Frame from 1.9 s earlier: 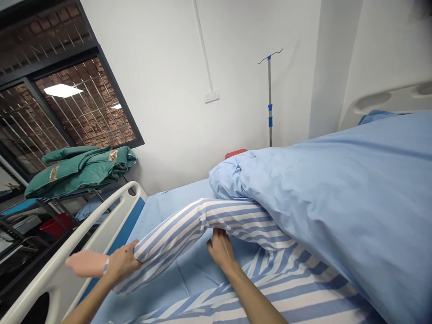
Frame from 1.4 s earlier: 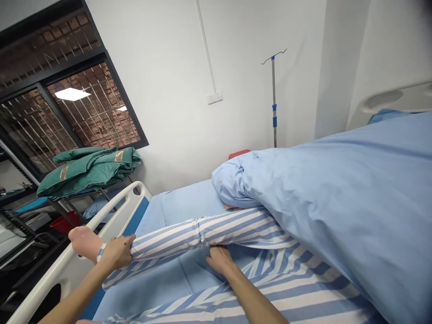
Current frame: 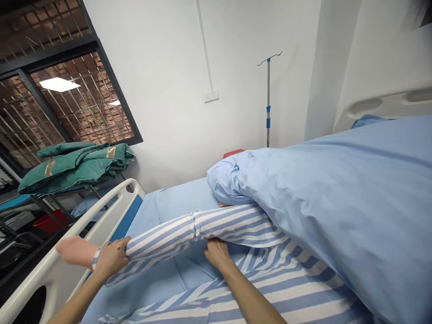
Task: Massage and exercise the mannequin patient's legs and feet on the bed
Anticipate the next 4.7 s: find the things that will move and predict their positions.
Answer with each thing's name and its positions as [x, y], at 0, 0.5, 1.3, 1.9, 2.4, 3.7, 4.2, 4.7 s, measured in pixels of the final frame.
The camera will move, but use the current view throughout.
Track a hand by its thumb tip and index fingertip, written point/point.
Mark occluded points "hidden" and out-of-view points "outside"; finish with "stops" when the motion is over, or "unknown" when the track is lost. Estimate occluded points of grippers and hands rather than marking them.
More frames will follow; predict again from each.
mannequin leg in striped pajamas: [189, 228] [190, 228] [203, 197] [194, 217] [195, 229] [202, 241] [200, 243] [194, 244]
left hand: [123, 255]/[132, 246] [123, 256]/[132, 246] [180, 254]/[178, 241] [137, 262]/[143, 249] [124, 272]/[132, 254] [134, 264]/[140, 251] [130, 263]/[136, 251] [128, 266]/[132, 270]
right hand: [208, 248]/[209, 241] [208, 249]/[207, 242] [213, 232]/[214, 211] [213, 241]/[212, 226] [208, 251]/[209, 242] [212, 259]/[215, 252] [211, 264]/[214, 258] [146, 260]/[147, 246]

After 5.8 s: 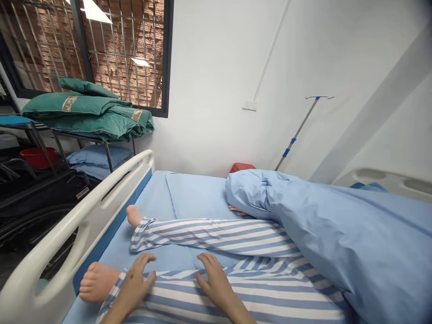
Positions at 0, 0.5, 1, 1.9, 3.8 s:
mannequin leg in striped pajamas: [192, 293] [192, 293] [192, 293] [208, 292] [253, 268]
left hand: [148, 273]/[154, 258] [142, 307]/[155, 280] [134, 306]/[155, 277] [137, 300]/[154, 278] [196, 316]/[202, 284]

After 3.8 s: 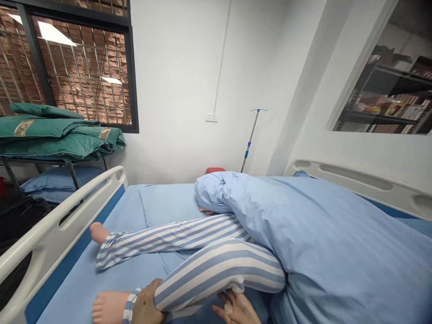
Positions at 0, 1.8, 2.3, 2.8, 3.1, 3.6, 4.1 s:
mannequin leg in striped pajamas: [219, 261] hidden hidden [221, 257] [223, 257] [211, 270] [197, 286]

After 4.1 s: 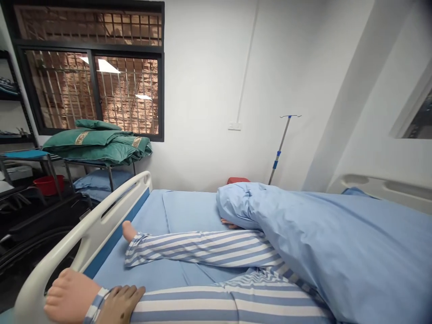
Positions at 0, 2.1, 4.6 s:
mannequin leg in striped pajamas: [219, 306] [232, 311] [200, 314]
left hand: outside/[146, 292] outside/[150, 290] [117, 316]/[135, 294]
right hand: [58, 302]/[66, 313] [160, 292]/[145, 316] [195, 322]/outside

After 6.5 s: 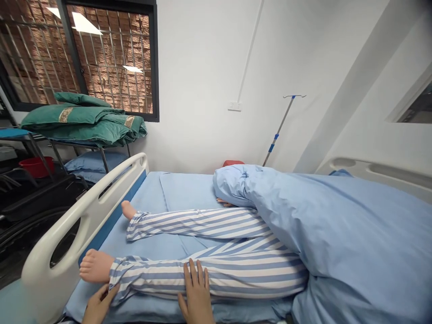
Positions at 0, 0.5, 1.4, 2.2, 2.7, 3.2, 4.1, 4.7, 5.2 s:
left hand: [120, 282]/[117, 288] [107, 261]/[106, 259] [124, 262]/[126, 258] [142, 250]/[146, 247] [140, 222]/[143, 208] [149, 219]/[147, 214] [148, 223]/[150, 219] [139, 232]/[146, 221] [142, 217]/[148, 210]
right hand: [182, 293]/[183, 264] [182, 289]/[182, 263] [176, 263]/[177, 256] stops

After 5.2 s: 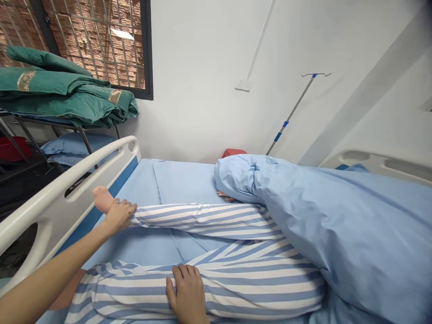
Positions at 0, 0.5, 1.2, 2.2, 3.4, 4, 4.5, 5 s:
mannequin leg in striped pajamas: [196, 218] [196, 225] stops
left hand: [127, 218]/[135, 208] [128, 226]/[137, 216] [125, 225]/[133, 218] [128, 271]/[132, 256] [120, 281]/[128, 276] [121, 283]/[127, 277] [124, 274]/[129, 278] [124, 276]/[129, 279]
right hand: [172, 279]/[172, 274] [172, 280]/[172, 272] [171, 280]/[171, 272] [171, 280]/[173, 278] [174, 280]/[175, 276] [172, 280]/[173, 279] [155, 263]/[155, 248] [88, 226]/[105, 199]

